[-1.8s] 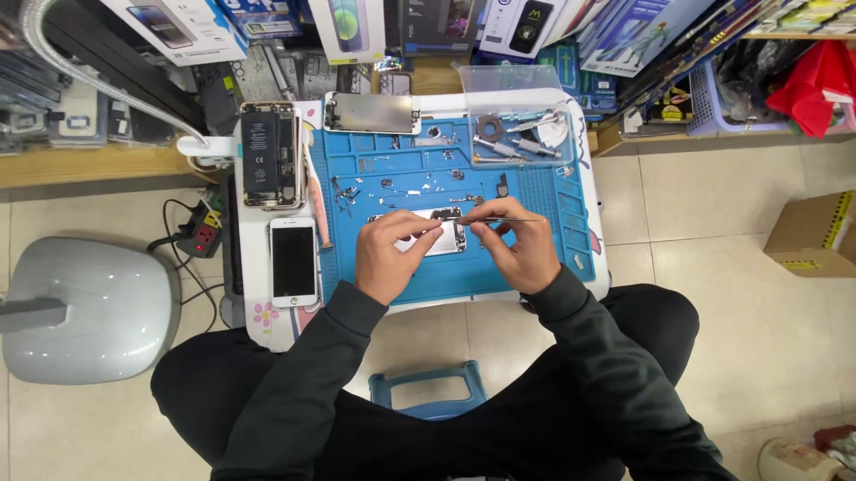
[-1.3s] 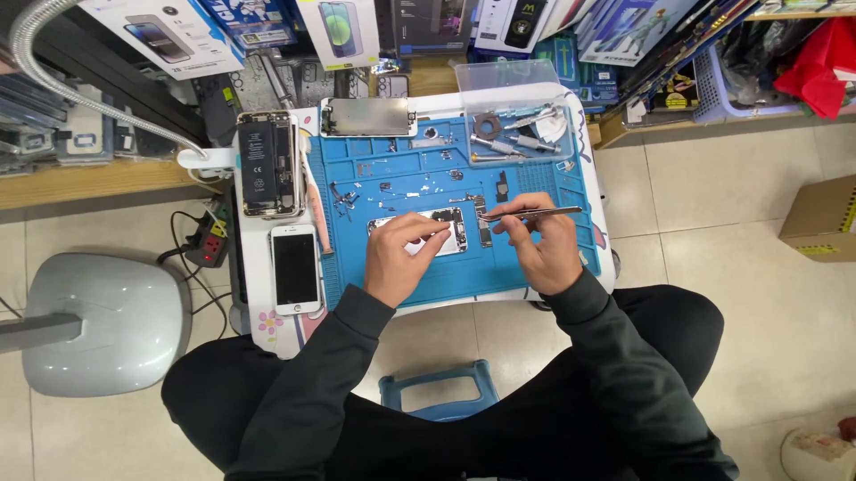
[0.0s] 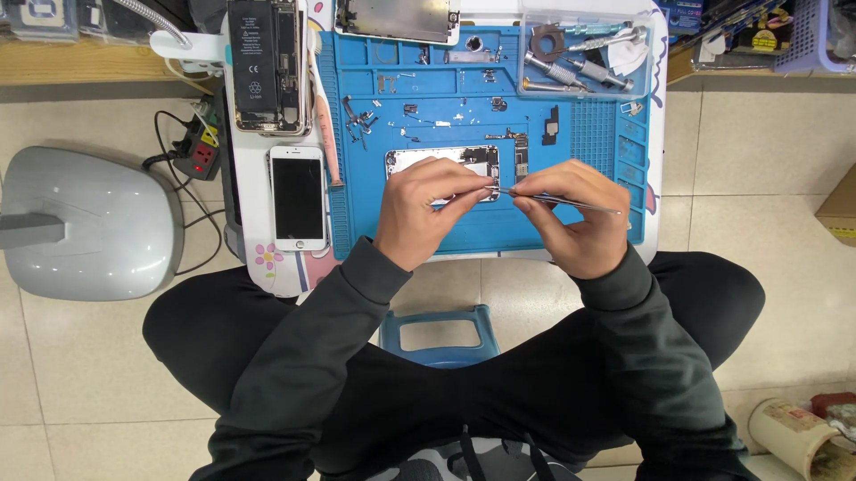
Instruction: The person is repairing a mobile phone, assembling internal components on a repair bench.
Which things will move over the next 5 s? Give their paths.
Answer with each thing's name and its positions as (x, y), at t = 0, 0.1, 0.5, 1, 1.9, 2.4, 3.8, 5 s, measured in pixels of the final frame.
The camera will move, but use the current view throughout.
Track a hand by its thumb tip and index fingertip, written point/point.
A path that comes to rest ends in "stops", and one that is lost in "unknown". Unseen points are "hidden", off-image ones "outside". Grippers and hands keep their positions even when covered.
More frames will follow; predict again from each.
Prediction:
metal tweezers: (564, 202) (563, 202) (559, 201) (561, 197) (532, 201) (528, 198) (530, 201) (521, 205)
left hand: (484, 189)/(493, 179) (483, 188)/(494, 180) (481, 190)/(495, 182) (488, 191)/(500, 173) (476, 212)/(475, 194) (467, 206)/(473, 195) (459, 211)/(474, 194) (461, 209)/(474, 194)

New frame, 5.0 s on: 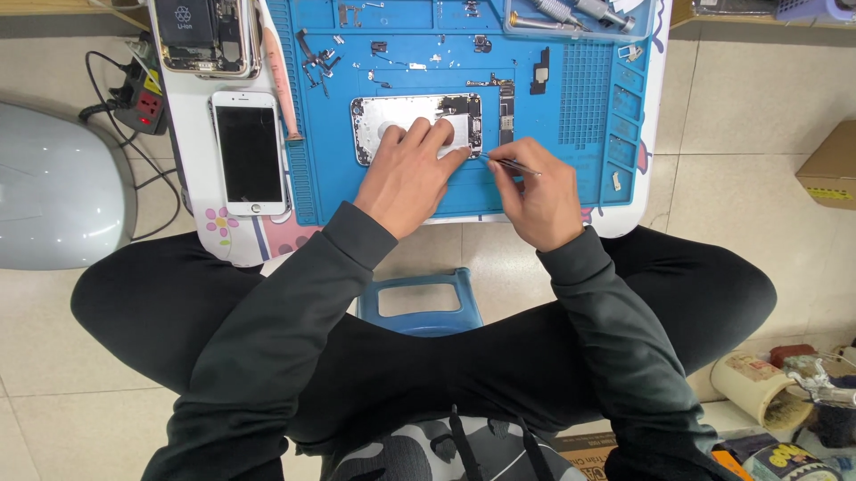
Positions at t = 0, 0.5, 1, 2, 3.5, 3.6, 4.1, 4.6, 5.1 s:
metal tweezers: (511, 163) (500, 161) (501, 159) (525, 152) (529, 152) (549, 146) (594, 163) (572, 149) (572, 149)
right hand: (495, 160)/(490, 156) (491, 159)/(487, 155) (492, 158)/(486, 154) (500, 154)/(493, 148) (502, 152)/(497, 146) (515, 144)/(512, 138) (599, 158)/(585, 140) (608, 84)/(603, 67) (614, 4)/outside

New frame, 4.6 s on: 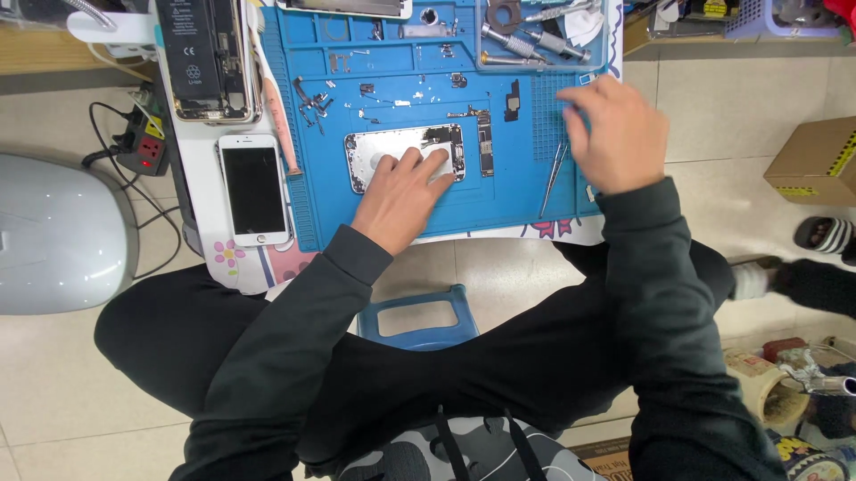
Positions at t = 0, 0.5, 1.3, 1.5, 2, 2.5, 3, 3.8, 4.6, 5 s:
silver precision screwdriver: (556, 45) (562, 37) (499, 146) (496, 159) (496, 165) (492, 165) (486, 169) (470, 166) (460, 166) (462, 165)
left hand: (430, 189)/(446, 173) (423, 190)/(444, 170) (424, 183)/(446, 177) (425, 182)/(445, 175) (427, 182)/(447, 152) (426, 182)/(448, 155) (430, 176)/(446, 150) (429, 175)/(434, 172) (424, 178)/(442, 172) (426, 179)/(442, 174)
right hand: (573, 109)/(568, 95) (572, 40)/(582, 28) (478, 148)/(478, 141) (474, 163)/(475, 155) (477, 168)/(476, 160) (473, 168)/(471, 160) (468, 176)/(468, 164) (463, 176)/(462, 139) (457, 158)/(458, 153) (461, 164)/(456, 146)

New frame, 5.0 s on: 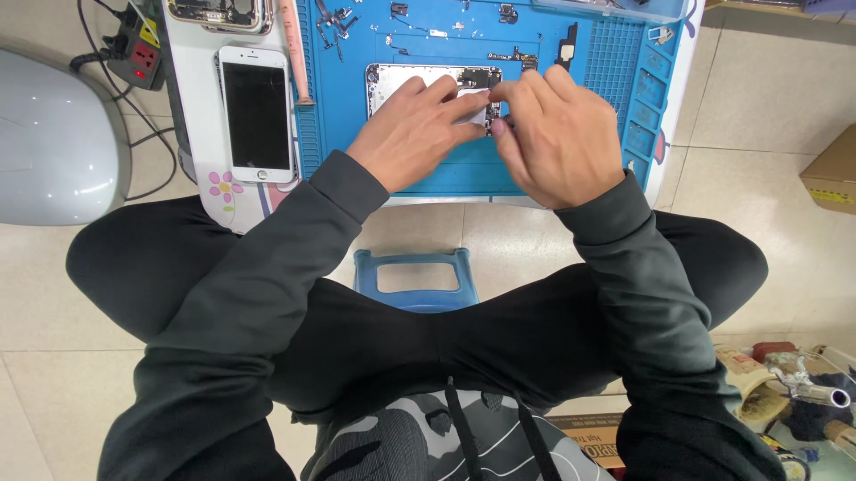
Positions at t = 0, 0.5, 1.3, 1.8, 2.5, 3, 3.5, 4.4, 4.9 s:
left hand: (452, 129)/(470, 127) (449, 129)/(468, 124) (448, 129)/(470, 126) (450, 131)/(469, 124) (448, 133)/(472, 125) (452, 136)/(473, 125) (450, 139)/(473, 126) (461, 148)/(475, 119) (464, 140)/(475, 107)
right hand: (501, 115)/(500, 92) (495, 108)/(499, 108) (495, 105)/(491, 96) (499, 102)/(501, 78) (508, 120)/(502, 94) (505, 133)/(505, 94) stops

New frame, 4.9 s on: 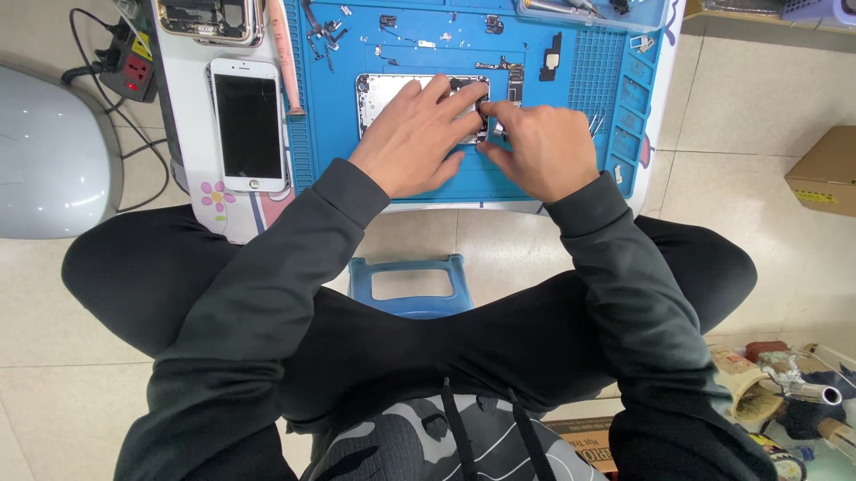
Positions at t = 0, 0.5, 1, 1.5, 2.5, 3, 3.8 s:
silver precision screwdriver: (499, 128) (507, 130) (516, 80) (515, 51) (499, 43) outside hidden
left hand: (456, 146)/(466, 114) (460, 142)/(473, 107) (461, 138)/(479, 110) (461, 137)/(478, 108) (466, 125)/(478, 93) (464, 129)/(477, 88) (463, 122)/(474, 112)
right hand: (491, 140)/(493, 106) (495, 140)/(494, 104) (515, 72)/(513, 68) (496, 40)/(512, 61) (479, 35)/(499, 49) outside outside

